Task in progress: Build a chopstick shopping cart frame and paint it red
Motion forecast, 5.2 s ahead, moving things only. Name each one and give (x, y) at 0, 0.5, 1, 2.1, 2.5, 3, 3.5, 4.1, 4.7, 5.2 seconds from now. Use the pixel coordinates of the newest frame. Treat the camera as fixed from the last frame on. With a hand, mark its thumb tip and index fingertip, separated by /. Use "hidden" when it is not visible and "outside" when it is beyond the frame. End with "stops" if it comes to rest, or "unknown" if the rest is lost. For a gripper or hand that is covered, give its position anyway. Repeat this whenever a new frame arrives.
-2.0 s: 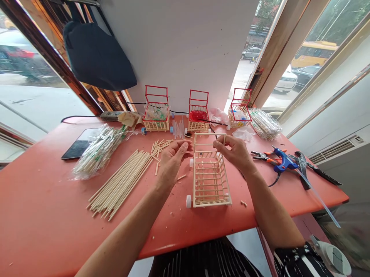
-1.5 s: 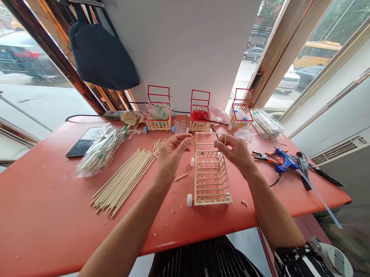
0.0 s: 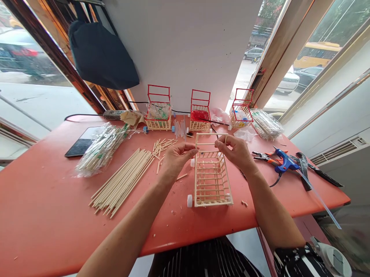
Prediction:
left hand: (201, 149)/(197, 148) (200, 148)/(197, 148) (200, 148)/(197, 148) (198, 148)/(197, 148) (199, 150)/(196, 145) (195, 151)/(195, 148) (197, 151)/(197, 149) (197, 148)/(197, 148) (197, 147)/(196, 147) (191, 152)/(192, 148)

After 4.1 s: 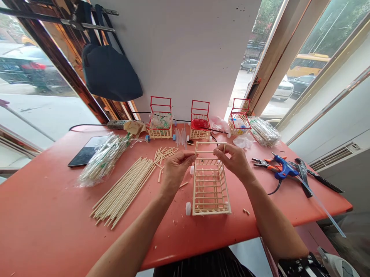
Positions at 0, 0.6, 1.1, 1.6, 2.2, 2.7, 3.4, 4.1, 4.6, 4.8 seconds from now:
left hand: (197, 156)/(197, 157) (197, 155)/(196, 155) (192, 160)/(192, 156) (152, 133)/(144, 153) (181, 145)/(170, 160) (181, 185)/(180, 187) (174, 169)/(176, 161) (184, 160)/(187, 156) (198, 157)/(196, 157) (198, 157)/(197, 158)

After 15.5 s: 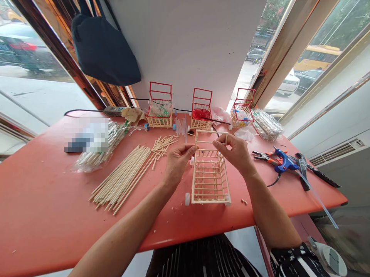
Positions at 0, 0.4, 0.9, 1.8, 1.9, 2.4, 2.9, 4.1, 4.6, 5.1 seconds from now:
left hand: (199, 146)/(199, 148) (200, 146)/(199, 148) (199, 147)/(199, 148) (199, 147)/(199, 146) (199, 148)/(199, 146) (190, 140)/(191, 139) (201, 136)/(197, 137) (200, 138)/(197, 141) stops
right hand: (214, 142)/(220, 148) (213, 141)/(219, 148) (213, 141)/(220, 148) (224, 133)/(215, 144) (224, 133)/(215, 144) (222, 135)/(217, 146) (217, 137)/(218, 147) (212, 141)/(216, 148) (218, 139)/(219, 143) (225, 135)/(222, 143)

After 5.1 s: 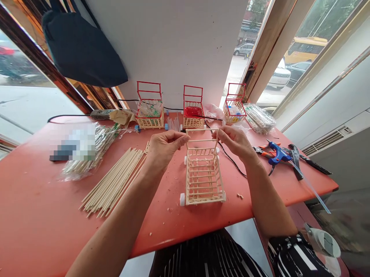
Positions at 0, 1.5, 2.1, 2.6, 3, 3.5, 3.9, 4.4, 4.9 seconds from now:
left hand: (191, 136)/(188, 139) (189, 140)/(186, 141) (189, 146)/(188, 142) (194, 143)/(191, 143) (192, 142)/(190, 140) stops
right hand: (216, 131)/(214, 139) (212, 141)/(218, 144) (212, 141)/(219, 145) (211, 140)/(219, 145) (212, 138)/(217, 145) (211, 138)/(216, 145) (212, 136)/(215, 144) (212, 137)/(215, 146) (212, 139)/(214, 149)

